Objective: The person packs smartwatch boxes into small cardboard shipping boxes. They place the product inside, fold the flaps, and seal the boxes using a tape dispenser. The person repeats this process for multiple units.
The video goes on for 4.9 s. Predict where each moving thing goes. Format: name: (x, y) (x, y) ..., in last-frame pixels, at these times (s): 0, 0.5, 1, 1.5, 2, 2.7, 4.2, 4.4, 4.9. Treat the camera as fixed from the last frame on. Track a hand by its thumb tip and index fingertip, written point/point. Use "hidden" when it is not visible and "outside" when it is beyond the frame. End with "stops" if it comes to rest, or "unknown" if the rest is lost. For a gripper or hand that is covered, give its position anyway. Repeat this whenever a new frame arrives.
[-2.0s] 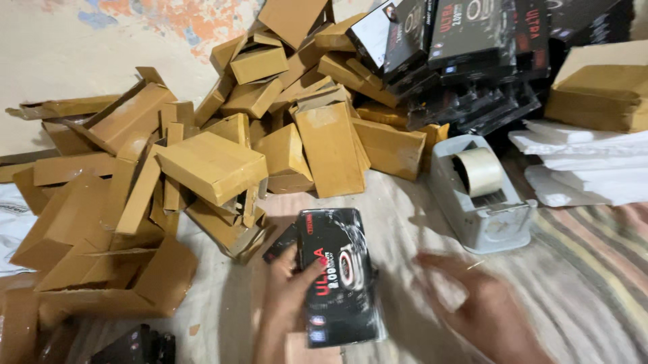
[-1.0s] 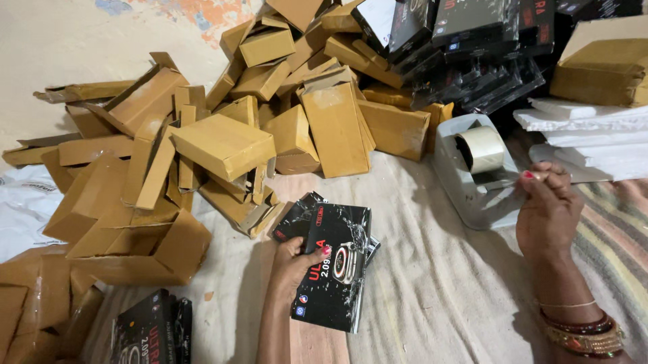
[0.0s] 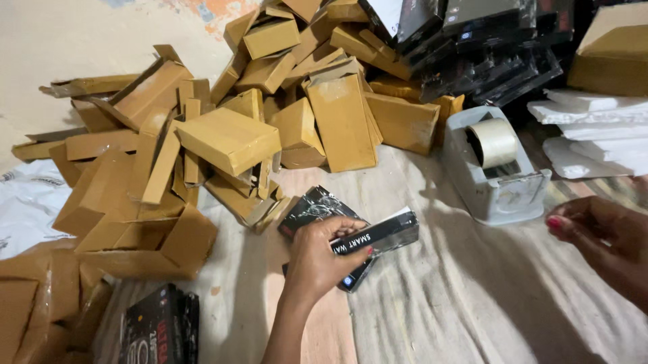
black smartwatch box: (362, 243) (372, 247) (375, 248) (376, 246) (374, 252) (380, 251) (364, 252) (355, 244) (359, 244)
strip of clear tape: (547, 210) (408, 227) hidden hidden hidden hidden hidden hidden hidden
left hand: (368, 251)/(361, 233) (395, 255)/(386, 237) (398, 251)/(388, 234) (397, 250)/(374, 196) (391, 257)/(388, 232) (365, 264)/(351, 251) (315, 253)/(319, 245) (311, 254)/(318, 246) (307, 256)/(311, 241)
right hand: (547, 227)/(548, 222) (423, 232)/(415, 219) (404, 240)/(406, 232) (417, 226)/(429, 189) (409, 258)/(393, 241) (425, 237)/(422, 239) (411, 211)/(394, 213) (406, 212)/(395, 232) (410, 215)/(393, 234)

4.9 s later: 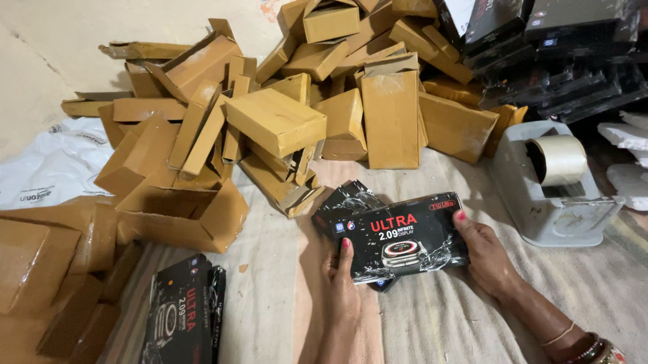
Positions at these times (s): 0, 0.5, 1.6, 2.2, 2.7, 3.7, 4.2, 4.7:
black smartwatch box: (400, 238) (404, 240) (391, 258) (415, 293) (420, 340) (505, 86) (495, 92) (418, 128)
small cardboard shipping box: outside outside outside outside (362, 197) (378, 192) (373, 205) (387, 228)
left hand: (346, 242)/(349, 229) (332, 248)/(338, 227) (348, 275)/(327, 220) (360, 295)/(356, 225) (352, 360)/(353, 284) (467, 206)/(449, 173) (396, 242)/(362, 207) (426, 264)/(385, 223)
right hand: (459, 215)/(436, 233) (471, 240)/(449, 225) (536, 185)/(567, 168) (618, 127)/outside (399, 225)/(402, 204) (491, 127)/(493, 103) (473, 144)/(472, 123) (409, 168)/(409, 145)

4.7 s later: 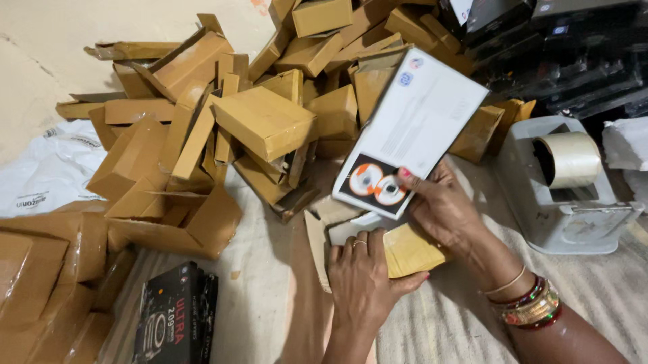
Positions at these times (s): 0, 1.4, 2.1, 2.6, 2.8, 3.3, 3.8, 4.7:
black smartwatch box: (410, 131) (369, 239) (381, 233) (387, 227) stops
small cardboard shipping box: (380, 241) (382, 232) (393, 232) (393, 232) (393, 232) (393, 232) (393, 232) (376, 231)
white foam sheet: (628, 140) (628, 140) (628, 140) (628, 140) outside outside (579, 121) (374, 232)
left hand: (423, 278)/(378, 234) (386, 293)/(381, 286) (359, 271)/(331, 251) (373, 284)/(354, 262) (375, 284)/(361, 265) (367, 282)/(360, 272) (369, 284)/(354, 258) (339, 293)/(328, 286)
right hand: (402, 176)/(402, 150) (400, 257)/(391, 241) (421, 224)/(412, 210) (611, 155)/(617, 137) outside outside unknown

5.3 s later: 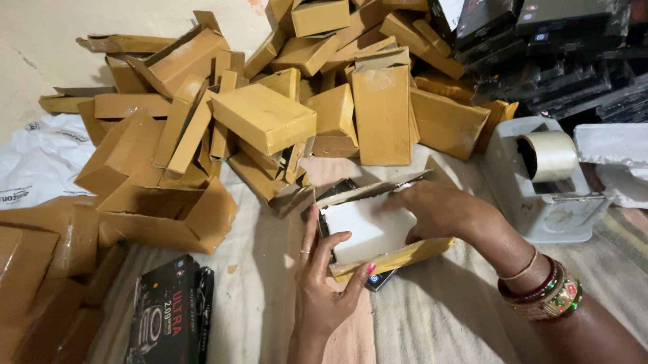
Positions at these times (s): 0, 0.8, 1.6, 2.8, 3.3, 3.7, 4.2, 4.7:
black smartwatch box: (380, 279) (380, 279) (356, 255) (270, 270) stops
black smartwatch box: hidden hidden hidden (381, 246) (326, 220) (318, 220) stops
small cardboard shipping box: (380, 224) (385, 218) (402, 205) (404, 198) (407, 185) (404, 193) (410, 199) (413, 198)
white foam sheet: (369, 224) (456, 159) stops
left hand: (369, 264)/(347, 240) (363, 238)/(344, 228) (337, 240)/(322, 234) (441, 259)/(435, 244) (403, 236)/(370, 242) (384, 228)/(350, 202) (399, 248)/(402, 218) (424, 234)/(436, 196)
right hand: (412, 241)/(370, 204) (455, 163)/(454, 165) (448, 175)/(438, 178) (479, 170)/(471, 163) (482, 169)/(483, 157) (471, 172)/(474, 163) (469, 165)/(471, 161) (460, 169)/(461, 163)

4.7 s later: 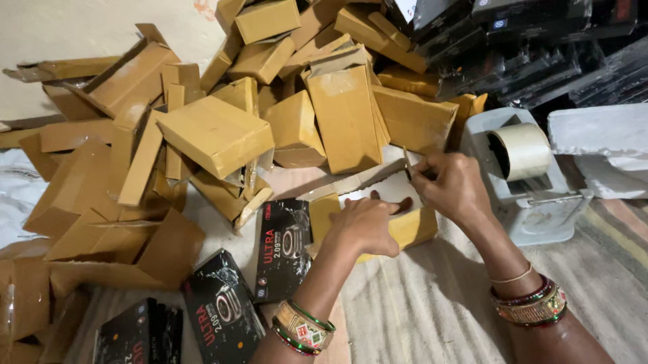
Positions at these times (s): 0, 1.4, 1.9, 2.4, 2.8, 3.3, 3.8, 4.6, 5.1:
small cardboard shipping box: (373, 209) (373, 221) (368, 216) (362, 221) (363, 219) (362, 222) (362, 233) (368, 233) (370, 234)
left hand: (384, 249)/(396, 204) (370, 246)/(368, 229) (330, 265)/(322, 235) (325, 237)/(316, 224) (326, 236)/(288, 191) (324, 235)/(325, 218) (326, 240)/(301, 239) (352, 230)/(322, 202) (322, 217)/(314, 203)
right hand: (415, 175)/(417, 168) (412, 212)/(395, 197) (405, 237)/(400, 195) (398, 216)/(403, 204) (391, 216)/(392, 154) (393, 224)/(390, 198) (385, 280)/(401, 216) (375, 204)/(371, 188) (370, 213)/(373, 180)

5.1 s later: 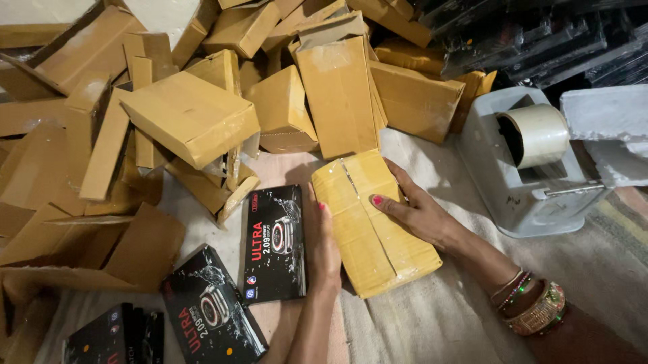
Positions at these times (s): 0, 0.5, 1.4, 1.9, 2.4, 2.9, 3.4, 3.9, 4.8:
strip of clear tape: hidden hidden hidden (570, 161) (571, 200) (474, 245) (362, 228) (375, 245) hidden
left hand: (321, 203)/(311, 186) (337, 202)/(331, 177) (368, 201)/(354, 174) (366, 200)/(354, 174) (370, 200)/(357, 175) (366, 203)/(354, 177) (354, 196)/(351, 176) (367, 202)/(351, 177) (366, 204)/(350, 177)
right hand: (376, 199)/(378, 161) (371, 204)/(380, 161) (455, 201)/(463, 185) (578, 160)/(571, 168) (587, 226)/(579, 230) (501, 261)/(499, 260) (378, 263)/(396, 247) (383, 227)/(418, 189) (377, 241)/(403, 182)

